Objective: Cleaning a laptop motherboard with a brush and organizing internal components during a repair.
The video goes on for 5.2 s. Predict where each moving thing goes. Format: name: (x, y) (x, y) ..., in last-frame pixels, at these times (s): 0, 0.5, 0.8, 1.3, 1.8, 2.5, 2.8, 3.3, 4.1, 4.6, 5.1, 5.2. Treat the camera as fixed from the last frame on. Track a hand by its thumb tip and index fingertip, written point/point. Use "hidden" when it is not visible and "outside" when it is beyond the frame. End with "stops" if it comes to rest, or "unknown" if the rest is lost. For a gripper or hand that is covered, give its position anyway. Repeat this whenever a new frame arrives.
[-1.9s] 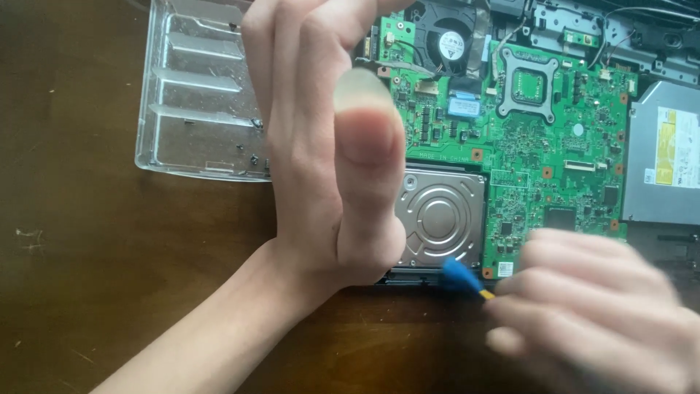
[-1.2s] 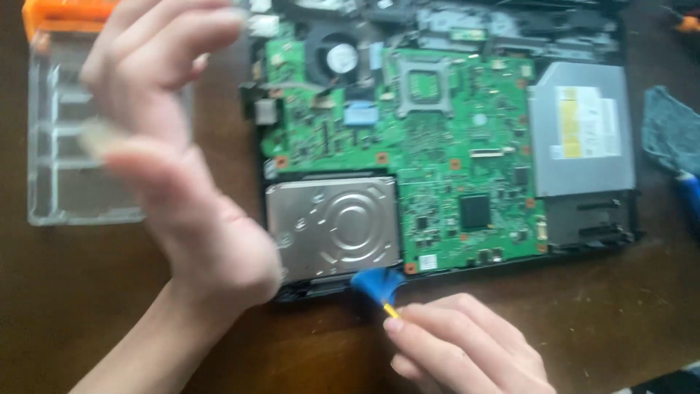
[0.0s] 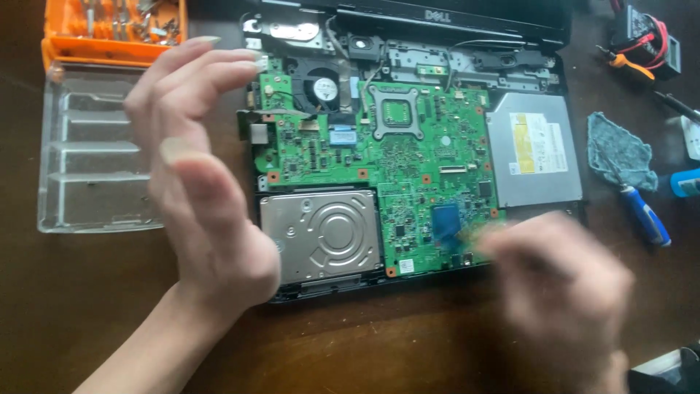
small brush with blue bristles and black handle: (477, 239) (512, 178) (418, 285) (420, 191) (419, 137) (412, 12) (454, 41) (443, 77) outside (49, 24) (24, 39) outside
left hand: (189, 170)/(258, 80) (183, 178)/(259, 84) (160, 172)/(249, 79) (138, 167)/(241, 75) (149, 161)/(249, 77) (152, 153)/(249, 75) (161, 157)/(253, 77) (158, 153)/(251, 76) (311, 161)/(299, 160) (68, 206)/outside (192, 195)/outside (194, 196)/outside
right hand: (499, 235)/(485, 247) (510, 188)/(511, 199) (435, 273)/(440, 282) (426, 174)/(422, 184) (421, 143)/(422, 147) (408, 11)/(411, 19) (453, 37)/(451, 43) (446, 75)/(433, 76) outside (7, 28)/(62, 20) outside/(17, 51) outside/(24, 137)

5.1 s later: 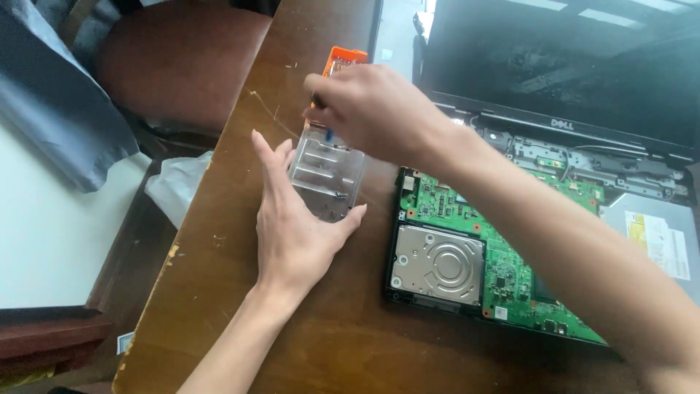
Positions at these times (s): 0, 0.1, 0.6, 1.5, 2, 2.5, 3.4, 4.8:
small brush with blue bristles and black handle: (324, 115) (298, 164) (311, 135) (300, 171) (322, 131) (318, 122) (310, 142) (321, 158)
left hand: (362, 209)/(253, 135) (360, 210)/(252, 137) (362, 209)/(257, 134) (359, 213)/(259, 138) (361, 209)/(271, 136) (361, 208)/(264, 134) (361, 208)/(265, 135) (363, 209)/(270, 136)
right hand: (310, 121)/(319, 120) (298, 162)/(310, 159) (313, 136)/(319, 137) (300, 172)/(310, 170) (324, 123)/(324, 122) (322, 127)/(324, 127) (314, 133)/(311, 136) (324, 155)/(321, 160)

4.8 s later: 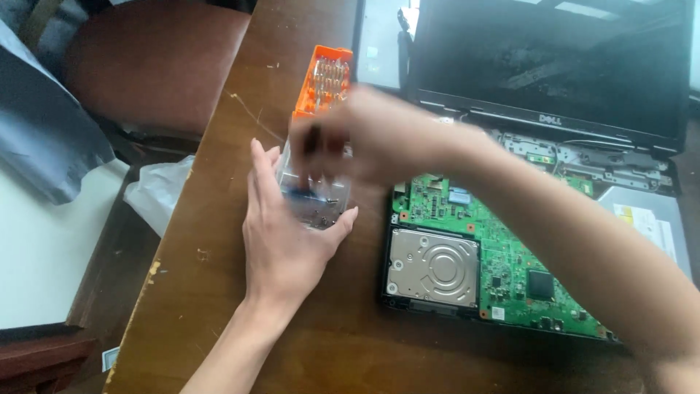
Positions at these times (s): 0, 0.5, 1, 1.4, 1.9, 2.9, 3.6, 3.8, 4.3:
small brush with blue bristles and black handle: (307, 164) (311, 111) (300, 169) (311, 115) (319, 156) (319, 155) (310, 180) (310, 139) (362, 171)
left hand: (353, 214)/(252, 142) (354, 214)/(253, 142) (354, 214)/(251, 142) (354, 213)/(253, 142) (355, 214)/(253, 144) (355, 213)/(253, 144) (354, 214)/(253, 144) (360, 212)/(255, 143) (335, 204)/(323, 186)
right hand: (311, 161)/(308, 167) (304, 126)/(321, 137) (299, 155)/(317, 168) (334, 120)/(329, 133) (306, 159)/(321, 166) (318, 162)/(327, 166) (308, 181)/(315, 189) (297, 143)/(311, 150) (354, 178)/(350, 184)

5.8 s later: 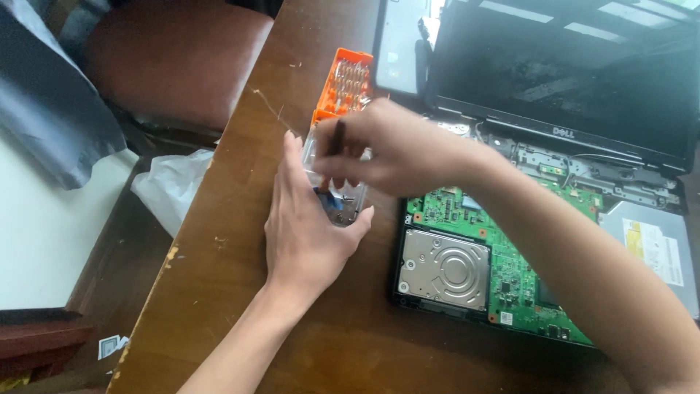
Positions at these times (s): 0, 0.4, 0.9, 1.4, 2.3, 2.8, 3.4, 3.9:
small brush with blue bristles and black handle: (329, 167) (323, 163) (339, 109) (312, 155) (349, 103) (329, 167) (338, 114) (328, 151)
right hand: (319, 167)/(327, 172) (312, 162)/(329, 170) (329, 108)/(346, 119) (311, 154)/(330, 158) (346, 105)/(351, 120) (315, 171)/(335, 177) (335, 126)/(353, 138) (329, 146)/(340, 158)

